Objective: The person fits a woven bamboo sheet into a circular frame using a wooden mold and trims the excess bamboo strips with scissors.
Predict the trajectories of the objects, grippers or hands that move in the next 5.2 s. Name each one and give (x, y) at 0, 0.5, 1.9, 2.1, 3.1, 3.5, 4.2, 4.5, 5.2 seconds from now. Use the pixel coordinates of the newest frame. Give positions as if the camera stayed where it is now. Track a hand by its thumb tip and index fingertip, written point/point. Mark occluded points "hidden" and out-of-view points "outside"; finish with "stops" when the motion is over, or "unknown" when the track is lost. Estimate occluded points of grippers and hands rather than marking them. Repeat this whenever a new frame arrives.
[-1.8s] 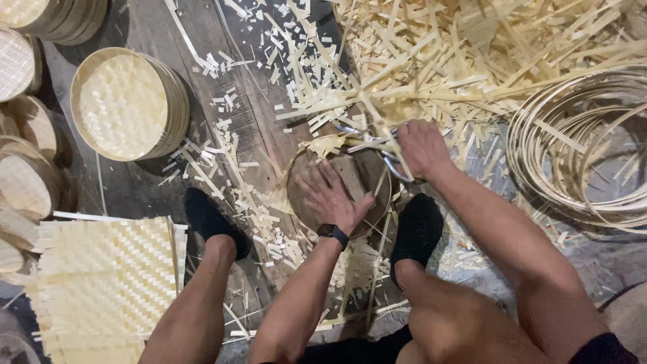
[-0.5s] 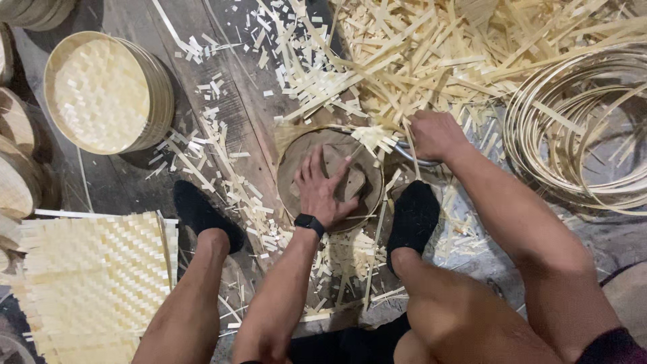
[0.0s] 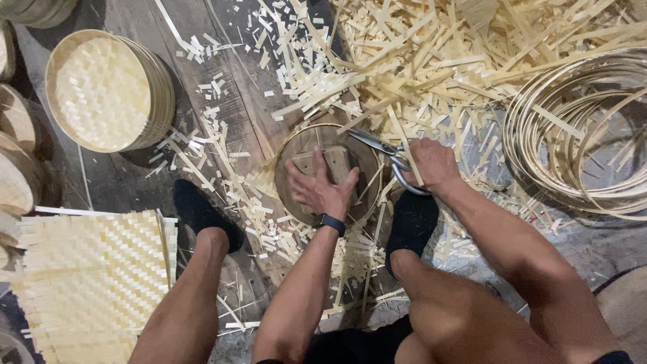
metal scissors: (394, 155) (391, 150) (387, 150) (403, 155) (399, 148) (384, 149) (438, 111) stops
round wooden mold: (330, 176) (331, 184) (336, 186) (335, 186) (331, 191) (337, 194) stops
round woven bamboo tray: (330, 176) (331, 183) (334, 186) (333, 185) (330, 190) (336, 193) (340, 198) stops
left hand: (357, 174)/(318, 148) (344, 220)/(362, 176) (368, 197)/(330, 154) (363, 206)/(335, 156) (337, 228)/(352, 183) (342, 206)/(366, 187) (344, 146)/(335, 145) (344, 147)/(334, 144) (288, 189)/(287, 189)
right hand: (402, 168)/(415, 150) (398, 162)/(416, 139) (395, 163)/(414, 144) (409, 161)/(426, 150) (405, 158)/(431, 159) (403, 159)/(408, 140) (378, 184)/(387, 174) (379, 179)/(388, 182) (384, 179)/(386, 178)

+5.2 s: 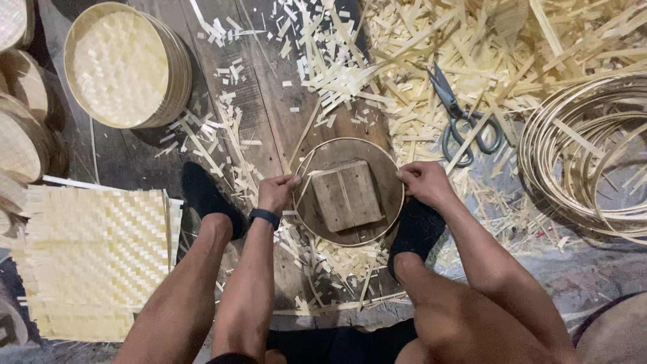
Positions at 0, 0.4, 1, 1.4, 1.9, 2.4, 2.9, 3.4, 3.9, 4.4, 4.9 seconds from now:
round wooden mold: (348, 192) (350, 174) (340, 168) (361, 155) (405, 178) (376, 153) stops
round woven bamboo tray: (348, 192) (345, 175) (335, 171) (345, 147) (321, 157) (298, 160) (339, 154) (336, 124) (88, 53) (104, 54) (101, 75)
left hand: (298, 178)/(297, 179) (286, 175)/(299, 174) (307, 201)/(307, 195) (328, 186)/(321, 155) (263, 154)/(278, 161) (226, 134)/(242, 133) (299, 109)/(288, 98) (321, 194)/(341, 175) (167, 113)/(156, 92) (170, 112)/(165, 91) (125, 186)/(109, 162)
right hand: (397, 176)/(399, 175) (400, 175)/(399, 179) (383, 183)/(394, 182) (358, 173)/(398, 131) (463, 189)/(416, 160) (425, 162)/(395, 156) (412, 191)/(412, 189) (417, 189)/(418, 190) (414, 184)/(417, 188) (413, 182)/(417, 185) (418, 179)/(424, 185)

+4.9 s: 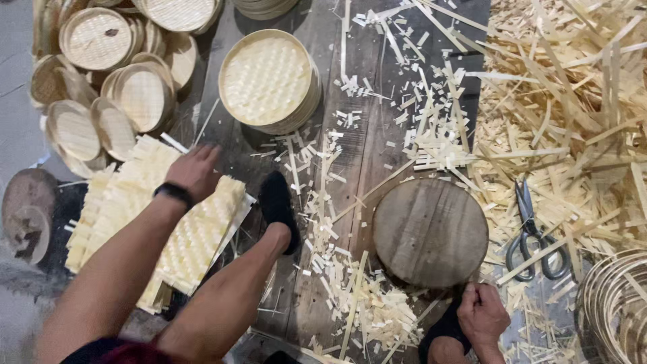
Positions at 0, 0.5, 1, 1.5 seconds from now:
square woven bamboo sheet: (167, 217) (162, 208) (117, 236) (396, 193)
left hand: (217, 173)/(217, 148) (220, 251)/(191, 229) (79, 260)/(78, 252) (341, 276)/(356, 254)
right hand: (470, 286)/(473, 294) (430, 298)/(421, 309) (446, 290)/(438, 292) (484, 268)/(464, 256)

